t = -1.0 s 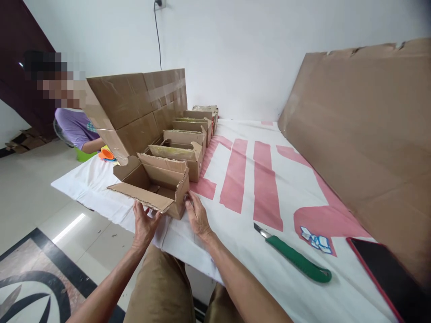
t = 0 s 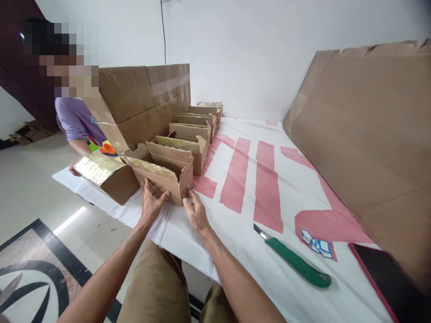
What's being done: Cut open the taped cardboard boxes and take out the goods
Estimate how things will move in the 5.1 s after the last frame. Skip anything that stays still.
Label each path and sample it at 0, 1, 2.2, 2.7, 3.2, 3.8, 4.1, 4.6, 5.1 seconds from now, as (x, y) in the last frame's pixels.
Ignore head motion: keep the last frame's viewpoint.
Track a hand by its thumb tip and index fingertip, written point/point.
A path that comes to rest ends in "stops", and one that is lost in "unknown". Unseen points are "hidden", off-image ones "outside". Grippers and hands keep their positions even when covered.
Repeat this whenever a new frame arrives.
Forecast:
cardboard box with yellow tape: (108, 177) (108, 177) (108, 177) (108, 177) (108, 177) (108, 177) (108, 177) (108, 177) (94, 178)
left hand: (169, 191)/(146, 176) (164, 196)/(145, 180) (169, 200)/(148, 185) (169, 201)/(147, 185) (165, 205)/(146, 188) (163, 206)/(146, 188) unknown
right hand: (184, 199)/(185, 188) (182, 202)/(182, 203) (186, 194)/(186, 191) (198, 191)/(194, 194) (354, 266)/(348, 268) (340, 269)/(326, 266) (362, 261)/(345, 249) (151, 231)/(147, 218) (101, 216)/(110, 189)

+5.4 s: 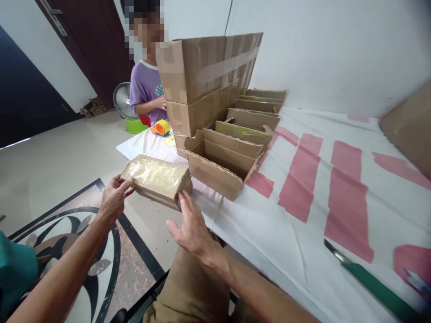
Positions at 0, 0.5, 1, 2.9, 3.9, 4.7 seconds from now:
cardboard box with yellow tape: (157, 180) (281, 249) (320, 268) (308, 250) (309, 240) (309, 240)
right hand: (168, 221)/(175, 191) outside/(332, 296) (342, 320)/(335, 293) (310, 288)/(319, 275) outside outside

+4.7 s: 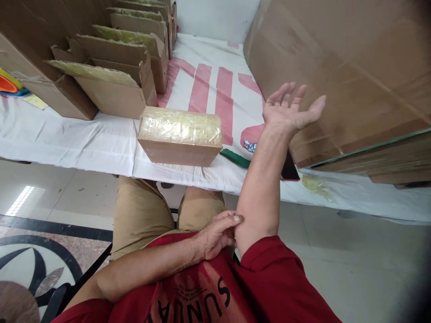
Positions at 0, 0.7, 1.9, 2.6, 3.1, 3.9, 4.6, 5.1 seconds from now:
green utility knife: (236, 158) (236, 158) (248, 138) (209, 129) (174, 121) (185, 123) (228, 126) (240, 127)
left hand: (243, 224)/(239, 220) (236, 243)/(238, 224) (150, 125)/(139, 112) (150, 131)/(143, 112) (151, 134)/(150, 115) (151, 136)/(151, 116) (148, 137)/(150, 118) (147, 131)/(139, 115)
right hand: (316, 100)/(293, 109) (322, 99)/(308, 91) (248, 140)/(241, 143) unknown

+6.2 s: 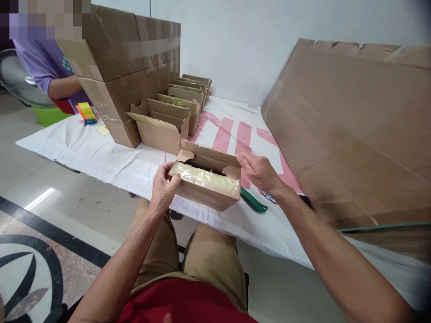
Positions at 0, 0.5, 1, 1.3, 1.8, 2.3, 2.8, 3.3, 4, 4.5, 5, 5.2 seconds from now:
cardboard box with yellow tape: (207, 178) (207, 176) (207, 175) (212, 175) (214, 183) (212, 182) (212, 171) stops
pack of wet wipes: hidden hidden (203, 178) (203, 178) (196, 178) (202, 169) (233, 174) (211, 198) (214, 172) (274, 69) hidden hidden
left hand: (179, 174)/(175, 163) (180, 172)/(176, 162) (169, 169)/(169, 159) (189, 184)/(196, 180) (189, 188)/(195, 185) (192, 188)/(194, 179) (191, 189)/(177, 158) (183, 199)/(173, 159) (172, 184)/(164, 143) (173, 57)/(170, 48) unknown
right hand: (237, 157)/(234, 165) (223, 164)/(221, 162) (205, 218)/(209, 212) (211, 207)/(206, 208) (198, 188)/(195, 176) (199, 172)/(199, 157) (237, 173)/(240, 145) (232, 209)/(222, 154) (245, 197)/(275, 145) unknown

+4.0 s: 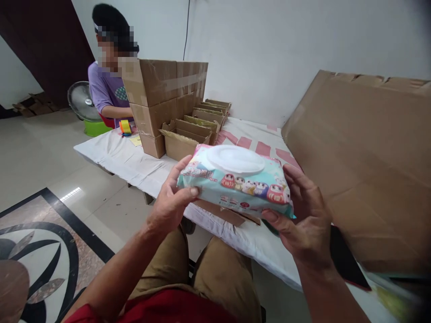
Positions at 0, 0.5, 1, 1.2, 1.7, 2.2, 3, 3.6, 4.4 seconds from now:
pack of wet wipes: (236, 182) (282, 117) (298, 100) (325, 77) (165, 206) (152, 180) (175, 162) (177, 160) (181, 157)
left hand: (202, 187)/(193, 157) (221, 110)/(213, 97) (218, 92)/(214, 81) (212, 77)/(213, 64) (113, 208)/(144, 175) (139, 176)/(140, 170) (167, 176)/(168, 170) (179, 173)/(176, 173) (180, 169)/(177, 169)
right hand: (262, 207)/(289, 165) (326, 142)/(330, 115) (364, 127)/(351, 117) unknown

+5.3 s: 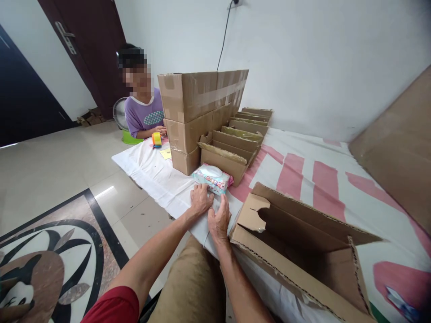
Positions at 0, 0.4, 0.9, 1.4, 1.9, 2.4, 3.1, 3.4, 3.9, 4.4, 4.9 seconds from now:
cardboard box with yellow tape: (303, 251) (303, 251) (303, 251) (303, 251) (306, 256) (206, 189) (202, 186) stops
cardboard box with torn corrugated top: hidden hidden hidden hidden hidden (157, 164) (157, 164) (157, 164) (156, 165) (141, 220) (296, 273)
left hand: (211, 195)/(208, 189) (209, 195)/(209, 188) (207, 197)/(210, 190) (241, 252)/(241, 219) (250, 224)/(246, 220) (178, 180)/(171, 172) (179, 189)/(171, 180) (143, 172)/(134, 166) (141, 149)/(138, 157) (110, 226)/(111, 222) (232, 274)/(234, 245)
right hand: (213, 209)/(220, 193) (213, 208)/(218, 192) (205, 277)/(191, 261) outside (331, 293)/(329, 273) (216, 213)/(233, 191) (219, 227)/(226, 213) (183, 236)/(179, 214) (156, 197)/(167, 177) (173, 280)/(178, 240) outside

